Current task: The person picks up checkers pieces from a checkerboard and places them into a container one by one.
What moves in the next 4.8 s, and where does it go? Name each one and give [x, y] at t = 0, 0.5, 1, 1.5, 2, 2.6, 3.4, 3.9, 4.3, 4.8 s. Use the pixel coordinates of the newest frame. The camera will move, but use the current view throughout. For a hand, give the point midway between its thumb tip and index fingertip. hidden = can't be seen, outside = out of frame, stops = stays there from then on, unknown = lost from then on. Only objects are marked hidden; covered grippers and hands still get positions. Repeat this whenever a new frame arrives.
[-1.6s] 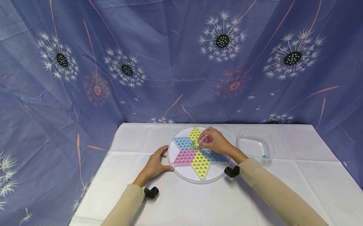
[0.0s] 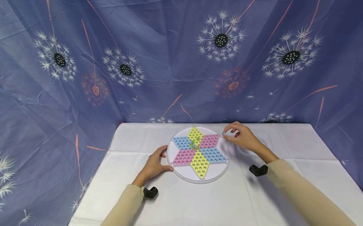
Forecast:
clear bluish glass marble: [223, 134] [240, 135] [243, 136] [242, 138] [241, 141] [240, 141] stops
right hand: [227, 135] [244, 136] [247, 137] [246, 139] [245, 143] [245, 143] [245, 141] [244, 137] [241, 133] [230, 128]

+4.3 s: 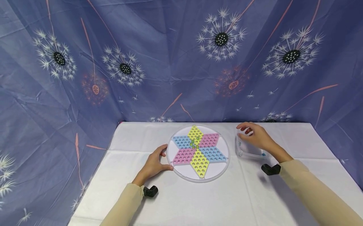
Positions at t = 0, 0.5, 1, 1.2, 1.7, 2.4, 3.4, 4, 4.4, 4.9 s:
right hand: [241, 132] [230, 127] [220, 126] [215, 126] [208, 127] [200, 131] [200, 139] stops

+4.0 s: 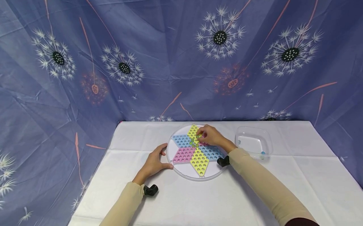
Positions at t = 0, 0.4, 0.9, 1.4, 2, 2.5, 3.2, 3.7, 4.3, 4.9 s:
green glass marble: [198, 137] [198, 137] [198, 137] [196, 135] [193, 130] [194, 130] [199, 131] [211, 130] [231, 130] [243, 130]
right hand: [201, 138] [201, 139] [201, 138] [199, 136] [196, 132] [197, 132] [202, 133] [215, 132] [234, 131] [247, 132]

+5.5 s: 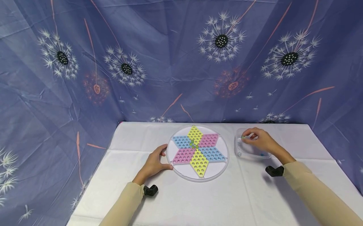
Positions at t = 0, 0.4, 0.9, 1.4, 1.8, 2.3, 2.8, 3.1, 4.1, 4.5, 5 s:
green glass marble: [242, 137] [240, 142] [240, 142] hidden hidden hidden hidden hidden hidden hidden [258, 141]
right hand: [245, 139] [244, 144] [243, 144] [242, 139] [242, 138] [241, 136] [232, 132] [225, 131] [204, 132] [201, 133] [199, 142]

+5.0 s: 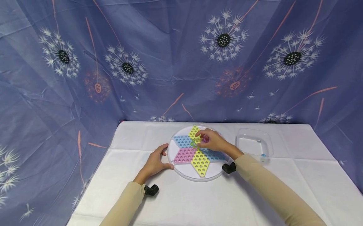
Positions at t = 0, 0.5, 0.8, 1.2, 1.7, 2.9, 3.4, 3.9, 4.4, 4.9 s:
yellow glass marble: [197, 145] [197, 145] [197, 145] [198, 145] [198, 146] [197, 139] [197, 133] [200, 134] [209, 133] [226, 132]
right hand: [200, 142] [200, 146] [201, 147] [201, 148] [201, 148] [200, 140] [200, 135] [203, 135] [213, 136] [229, 134]

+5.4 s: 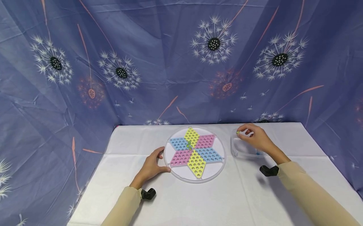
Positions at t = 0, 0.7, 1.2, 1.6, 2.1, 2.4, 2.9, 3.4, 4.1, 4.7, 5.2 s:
yellow glass marble: [238, 132] [241, 135] [238, 138] [236, 139] [236, 140] [235, 143] hidden hidden hidden hidden hidden
right hand: [241, 134] [244, 136] [241, 139] [240, 141] [239, 141] [239, 140] [240, 141] [239, 136] [226, 129] [210, 131] [197, 136]

